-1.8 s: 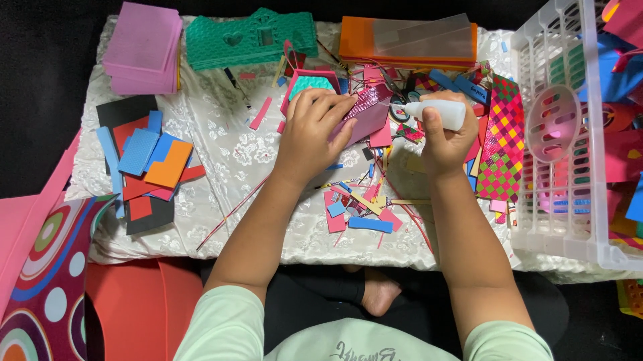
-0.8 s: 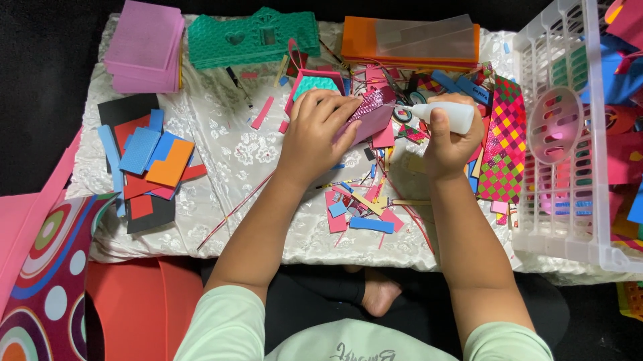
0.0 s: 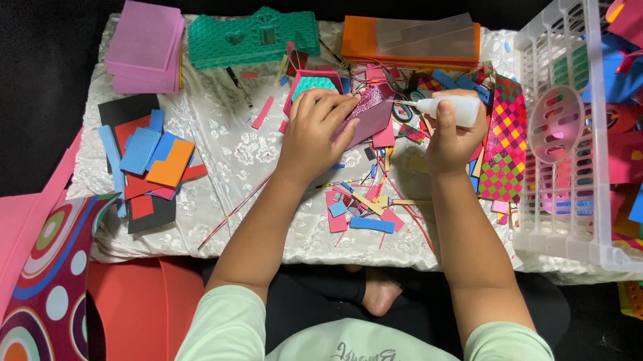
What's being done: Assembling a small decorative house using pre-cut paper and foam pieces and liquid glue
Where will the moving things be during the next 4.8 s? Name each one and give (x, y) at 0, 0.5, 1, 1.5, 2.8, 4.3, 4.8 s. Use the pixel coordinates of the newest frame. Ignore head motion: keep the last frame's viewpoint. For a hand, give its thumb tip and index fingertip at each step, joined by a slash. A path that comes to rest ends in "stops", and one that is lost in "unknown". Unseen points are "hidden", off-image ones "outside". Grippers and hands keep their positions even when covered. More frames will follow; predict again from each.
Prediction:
white glue bottle: (454, 109) (447, 117) (433, 124) (442, 121) hidden (466, 94) (466, 94)
left hand: (358, 118)/(362, 98) (358, 117)/(362, 97) (358, 118)/(362, 97) (359, 119)/(363, 98) (357, 122)/(366, 105) (356, 119)/(375, 106) (356, 122)/(375, 108)
right hand: (444, 100)/(447, 95) (434, 110)/(436, 104) (418, 117)/(421, 110) (427, 113)/(430, 106) (417, 98)/(418, 81) (401, 118)/(384, 95) (400, 116)/(388, 100)

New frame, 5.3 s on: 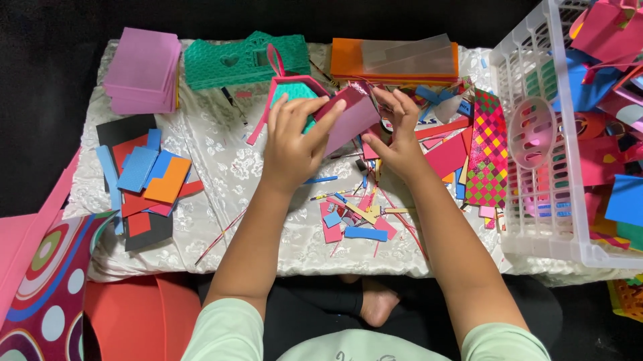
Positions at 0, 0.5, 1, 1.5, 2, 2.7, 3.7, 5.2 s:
foam house with pink roof and lilac base: (328, 112) (345, 100) (375, 82) (358, 89) (359, 106) (365, 117) (362, 105) (365, 116)
left hand: (330, 125)/(345, 104) (321, 121)/(327, 103) (324, 114)/(301, 85) (313, 109)/(292, 73) (306, 107)/(298, 74) (335, 127)/(306, 80) (310, 109)/(310, 91) (305, 114)/(307, 85)
right hand: (362, 132)/(392, 90) (365, 150)/(376, 118) (355, 131)/(343, 122) (367, 152)/(379, 122) (398, 123)/(386, 99) (389, 124)/(406, 102) (393, 115)/(388, 99) (391, 111)/(395, 106)

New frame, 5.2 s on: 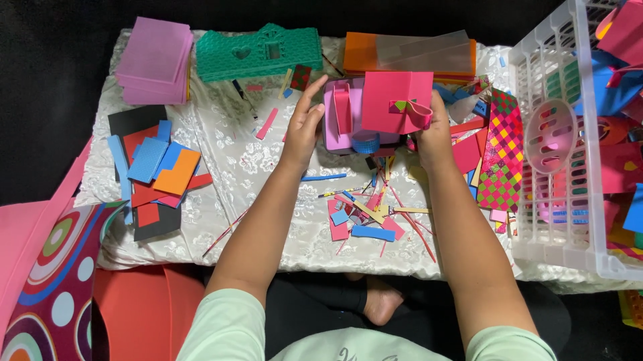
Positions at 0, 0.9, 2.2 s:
right hand: (405, 107)/(409, 102) (410, 104)/(407, 100) (432, 102)/(419, 90)

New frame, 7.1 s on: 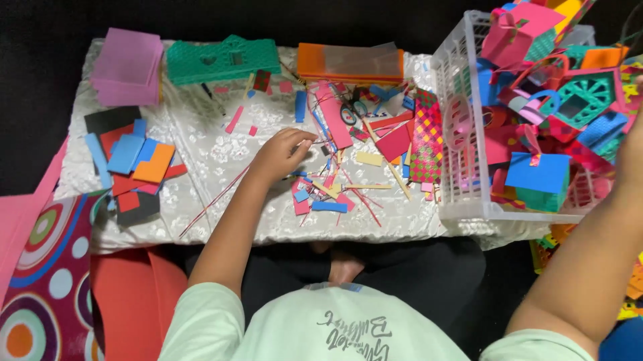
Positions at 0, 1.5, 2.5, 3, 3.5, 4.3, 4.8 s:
single teal foam wall panel: (222, 59) (236, 54) (278, 95) (286, 132) stops
stack of teal foam wall panels: (222, 63) (222, 63) (222, 63) (244, 57) (243, 61) (321, 98) (318, 107)
left hand: (307, 143)/(314, 141) (218, 79)/(224, 64) (254, 117)/(256, 105) (254, 86)/(248, 43) (244, 89)/(227, 50) (313, 132)/(304, 93) (321, 122)/(310, 101)

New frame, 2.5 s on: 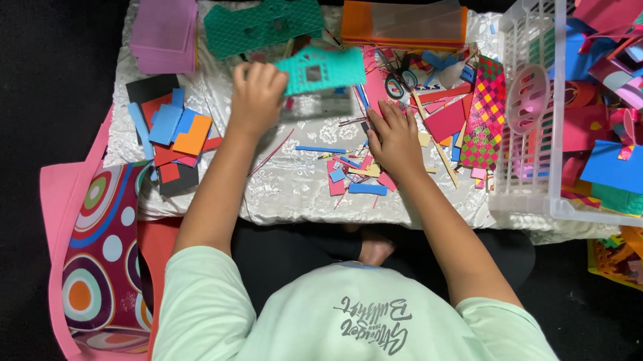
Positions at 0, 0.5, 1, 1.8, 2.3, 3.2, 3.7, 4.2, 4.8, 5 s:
single teal foam wall panel: (306, 73) (310, 99) stops
stack of teal foam wall panels: (264, 27) (270, 23) (268, 29) (356, 76) (350, 84) (375, 116) (351, 130) (366, 132) (366, 128) (368, 126)
left hand: (279, 92)/(281, 80) (280, 57)/(275, 6) (269, 60)/(252, 15) (343, 113)/(335, 67) (353, 101)/(342, 76) (396, 141)/(382, 139) (306, 119)/(286, 76) (308, 130)/(312, 114) (308, 133)/(312, 117) (308, 130)/(309, 112)
right hand: (370, 132)/(370, 110) (377, 133)/(383, 114) (376, 134)/(381, 116) (374, 138)/(378, 120) (375, 132)/(375, 119) (379, 160)/(375, 140) (405, 146)/(401, 127) (415, 144)/(417, 118) (412, 142)/(418, 121) (418, 137)/(425, 120)

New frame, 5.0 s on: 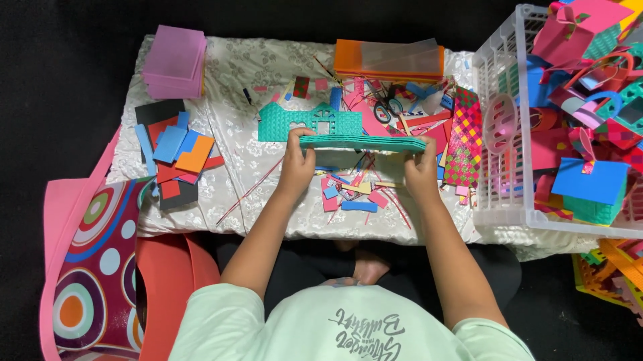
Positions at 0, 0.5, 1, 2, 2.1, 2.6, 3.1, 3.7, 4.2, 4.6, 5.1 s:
single teal foam wall panel: (310, 122) (310, 122) (310, 122) (310, 122) (310, 122) (306, 126) (312, 139) (317, 129) (332, 126) (355, 127) (366, 131)
stack of teal foam wall panels: (362, 143) (342, 147) (281, 95) (270, 63) (268, 64) stops
left hand: (309, 150)/(310, 134) (331, 157)/(334, 148) (283, 120)/(274, 104) (267, 60)/(269, 26) (272, 58)/(271, 24) (312, 149)/(308, 109) (313, 162)/(308, 121) (323, 156)/(299, 99) (340, 153)/(306, 117) (306, 133)/(295, 113) (324, 145)/(322, 125)
right hand: (408, 156)/(413, 140) (374, 175)/(382, 167) (363, 179)/(357, 172) (371, 161)/(372, 146) (373, 158)/(372, 145) (387, 156)/(380, 147) (380, 155)/(380, 143) (367, 158)/(364, 140) (386, 151)/(387, 137) (408, 131)/(409, 122) (389, 140)/(413, 113)

